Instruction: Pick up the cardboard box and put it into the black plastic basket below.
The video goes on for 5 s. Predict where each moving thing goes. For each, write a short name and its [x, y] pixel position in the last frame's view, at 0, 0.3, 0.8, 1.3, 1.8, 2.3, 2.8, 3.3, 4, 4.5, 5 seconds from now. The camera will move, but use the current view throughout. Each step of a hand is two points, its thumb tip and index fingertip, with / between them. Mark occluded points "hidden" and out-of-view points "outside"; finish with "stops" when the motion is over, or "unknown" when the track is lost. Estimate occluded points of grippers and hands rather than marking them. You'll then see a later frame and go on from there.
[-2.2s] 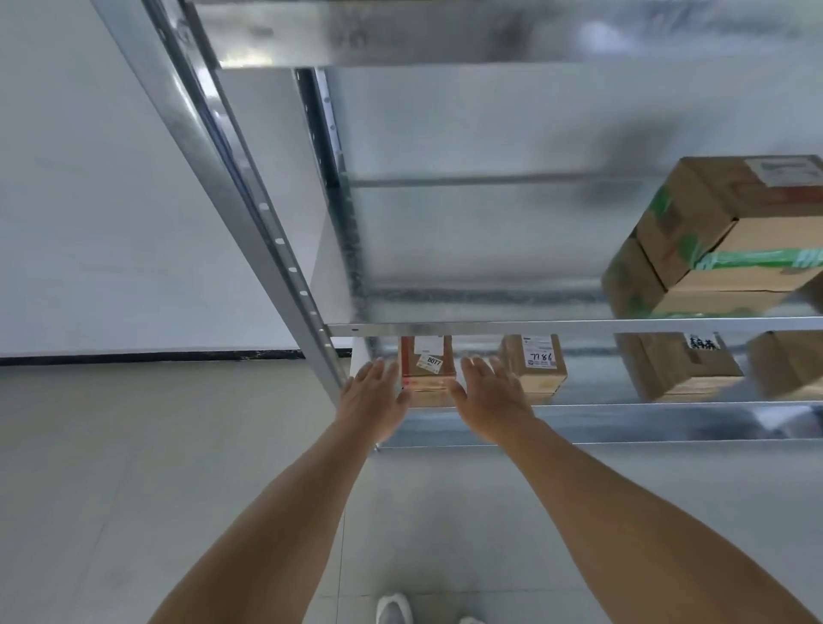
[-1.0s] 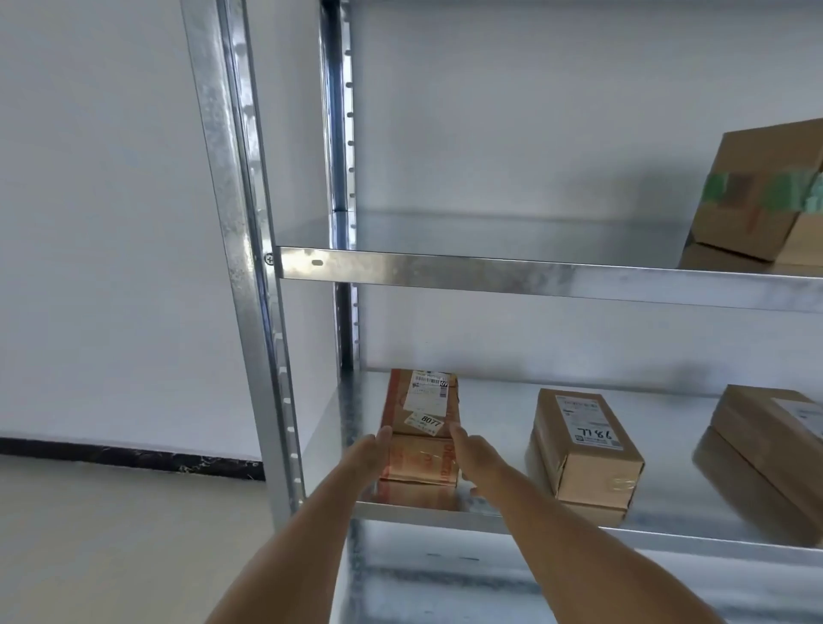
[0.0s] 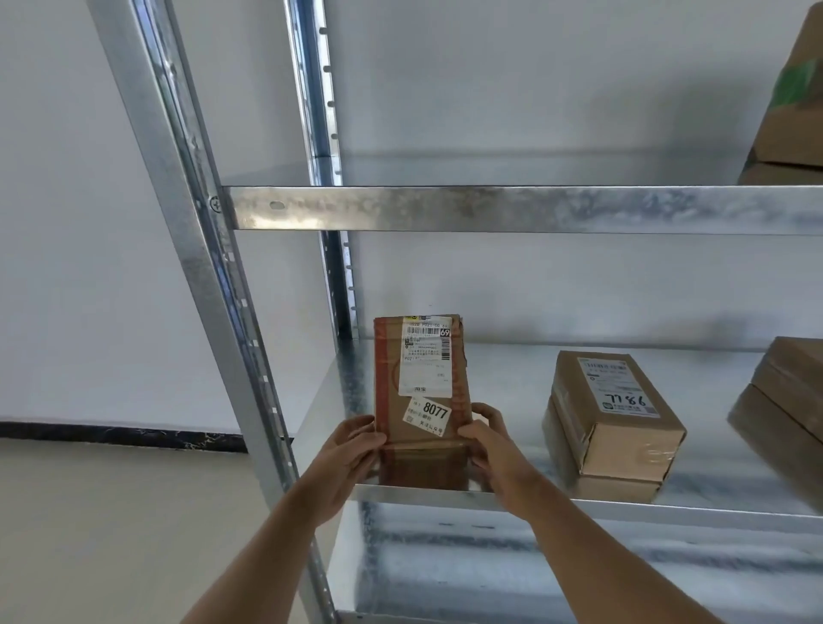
left hand: [382, 445]/[381, 428] [385, 451]/[380, 424] [382, 447]/[382, 420] [365, 433]/[380, 420] [357, 418]/[383, 416] [379, 421]/[383, 407] [384, 420]/[408, 425] [385, 414]/[409, 416] [364, 421]/[372, 413] [365, 419]/[385, 413] [364, 419]/[384, 412]
right hand: [457, 431]/[462, 413] [456, 449]/[455, 418] [456, 450]/[454, 417] [476, 414]/[456, 416] [468, 427]/[458, 415] [475, 410]/[455, 403] [464, 419]/[448, 404] [455, 417]/[443, 411] [477, 423]/[462, 410] [474, 416]/[462, 400] [474, 417]/[461, 400]

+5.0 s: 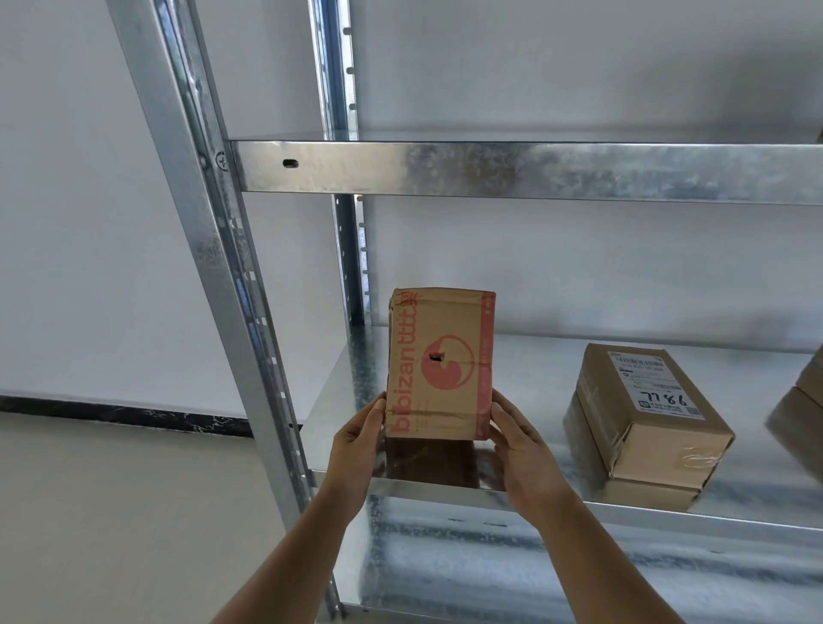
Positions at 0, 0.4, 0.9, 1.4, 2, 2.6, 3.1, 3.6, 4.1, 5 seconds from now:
red-printed cardboard box labeled 8077: [441, 364] [441, 365] [438, 356] [442, 388] [438, 380] [467, 401] [463, 397] [461, 395] [463, 391] hidden
left hand: [378, 408]/[399, 402] [378, 408]/[399, 401] [377, 390]/[388, 383] [427, 378]/[415, 367] [440, 377]/[440, 362] [425, 375]/[427, 383] [397, 386]/[430, 396] [400, 390]/[440, 402] [406, 376]/[444, 403] unknown
right hand: [496, 411]/[482, 392] [487, 404]/[475, 388] [481, 397]/[469, 396] [488, 414]/[472, 423] [491, 406]/[475, 408] [526, 401]/[496, 418] [514, 406]/[481, 409] [513, 404]/[483, 403] [524, 397]/[486, 393] unknown

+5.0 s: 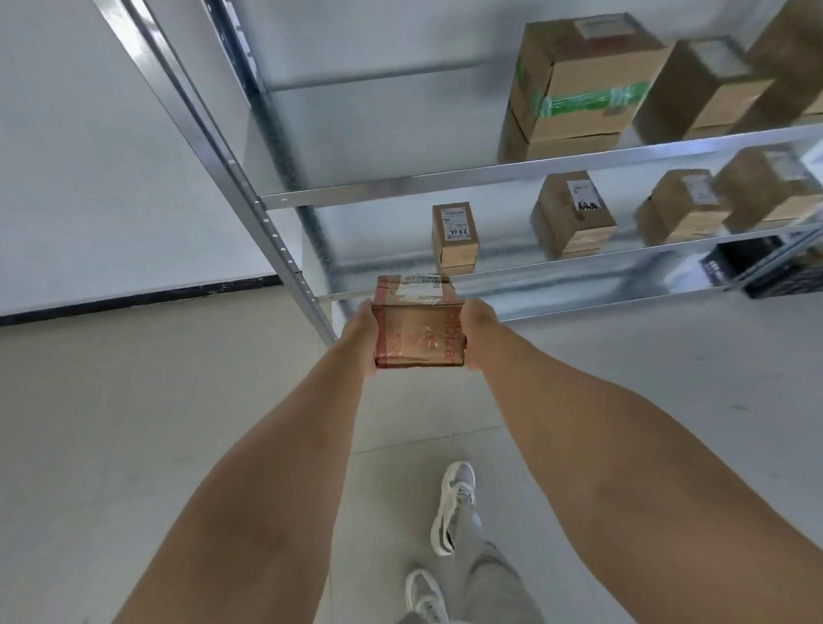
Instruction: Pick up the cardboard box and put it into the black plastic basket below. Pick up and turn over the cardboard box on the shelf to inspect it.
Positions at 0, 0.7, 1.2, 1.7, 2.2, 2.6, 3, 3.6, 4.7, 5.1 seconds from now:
red-printed cardboard box labeled 8077: [419, 323] [659, 336] outside outside outside outside outside outside [801, 231] [801, 232]
left hand: [372, 304]/[397, 316] [621, 309]/[635, 325] [793, 271]/[801, 297] outside outside outside outside outside [784, 236]/[783, 237] [787, 237]/[779, 237]
right hand: [470, 317]/[441, 314] [722, 335]/[685, 334] outside outside outside outside outside outside [822, 236]/[811, 235] [822, 235]/[812, 238]

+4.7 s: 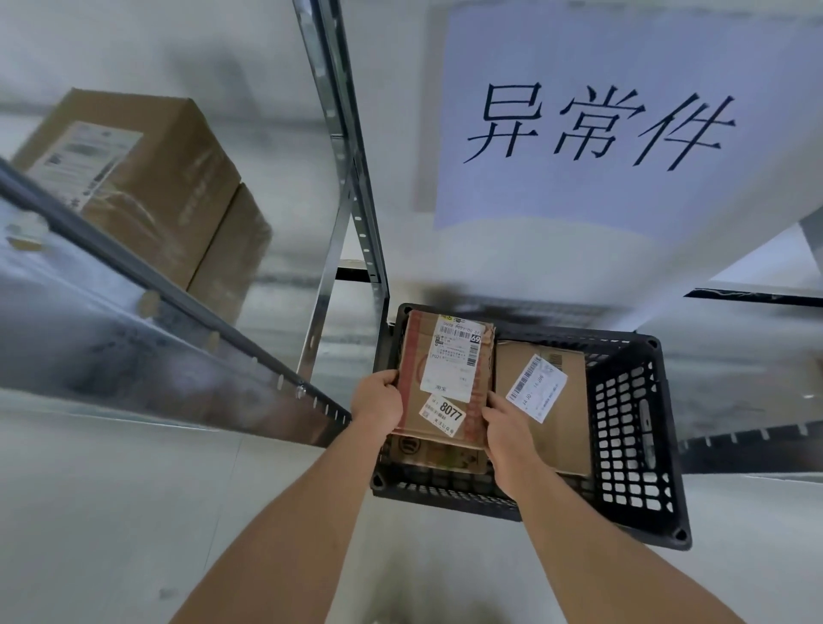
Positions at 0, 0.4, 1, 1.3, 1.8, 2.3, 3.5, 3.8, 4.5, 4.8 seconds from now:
left hand: [389, 380]/[408, 379] [391, 386]/[402, 377] [409, 249]/[415, 208] unknown
right hand: [483, 408]/[463, 395] [484, 404]/[468, 402] [706, 203]/[644, 239] unknown

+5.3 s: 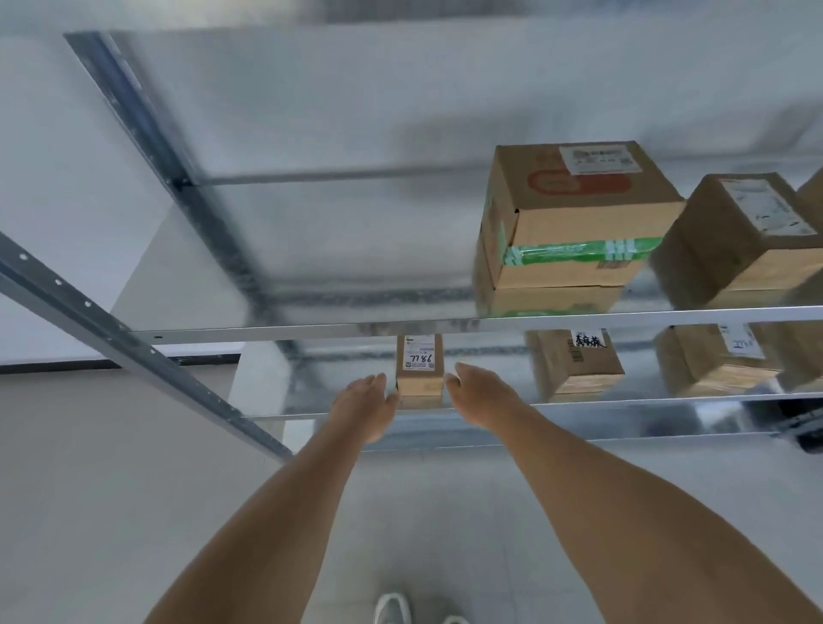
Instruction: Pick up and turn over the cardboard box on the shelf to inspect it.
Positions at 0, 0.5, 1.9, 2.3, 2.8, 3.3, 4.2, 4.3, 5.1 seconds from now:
small plain cardboard box labeled 7786: [419, 364] [419, 358] [419, 349] stops
left hand: [393, 390]/[380, 383] [393, 362]/[404, 373] [395, 368]/[411, 363] [407, 374]/[408, 359] [402, 373]/[405, 366] [397, 375]/[406, 362] [398, 375]/[406, 366] [397, 373]/[406, 366] [409, 380]/[414, 369]
right hand: [451, 370]/[459, 383] [445, 359]/[429, 372] [447, 366]/[436, 356] [447, 365]/[436, 355] [450, 365]/[439, 360] [448, 369]/[438, 363] [445, 370]/[437, 369] [445, 370]/[436, 370] [444, 370]/[445, 358]

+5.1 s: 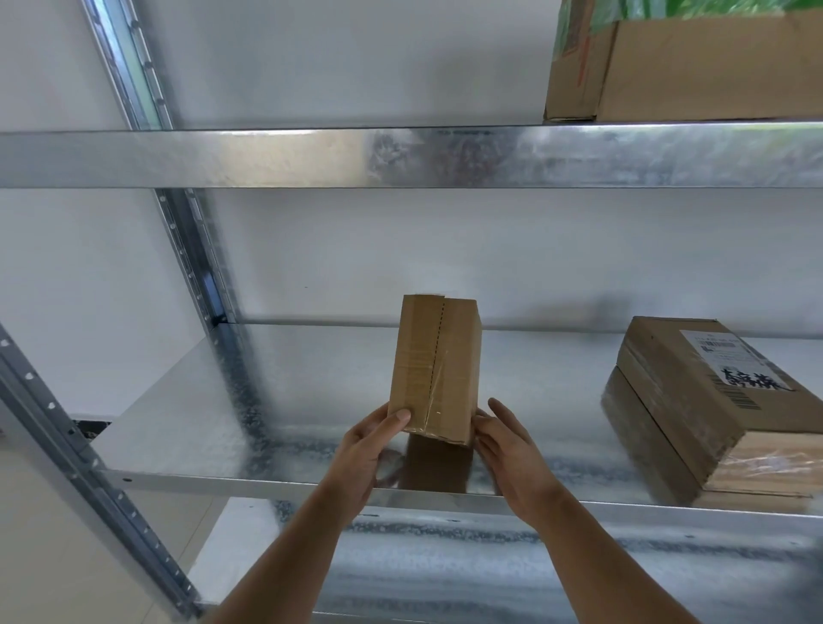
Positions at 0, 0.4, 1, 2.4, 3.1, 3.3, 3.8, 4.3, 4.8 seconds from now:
small plain cardboard box labeled 7786: [436, 369] [434, 365] [423, 374] [430, 366] [424, 384] [423, 384] [423, 384] [422, 374] [436, 360]
left hand: [409, 415]/[422, 404] [386, 413]/[387, 394] [370, 407]/[396, 402] [396, 412]/[395, 395] [376, 406]/[397, 395] [377, 406]/[397, 395] [377, 407]/[398, 397] [382, 389]/[406, 390] [390, 393]/[404, 383]
right hand: [478, 414]/[479, 401] [481, 408]/[473, 397] [477, 420]/[458, 407] [472, 416]/[468, 401] [467, 422]/[449, 404] [466, 421]/[450, 403] [468, 420]/[449, 402] [468, 402]/[451, 394] [474, 403]/[457, 392]

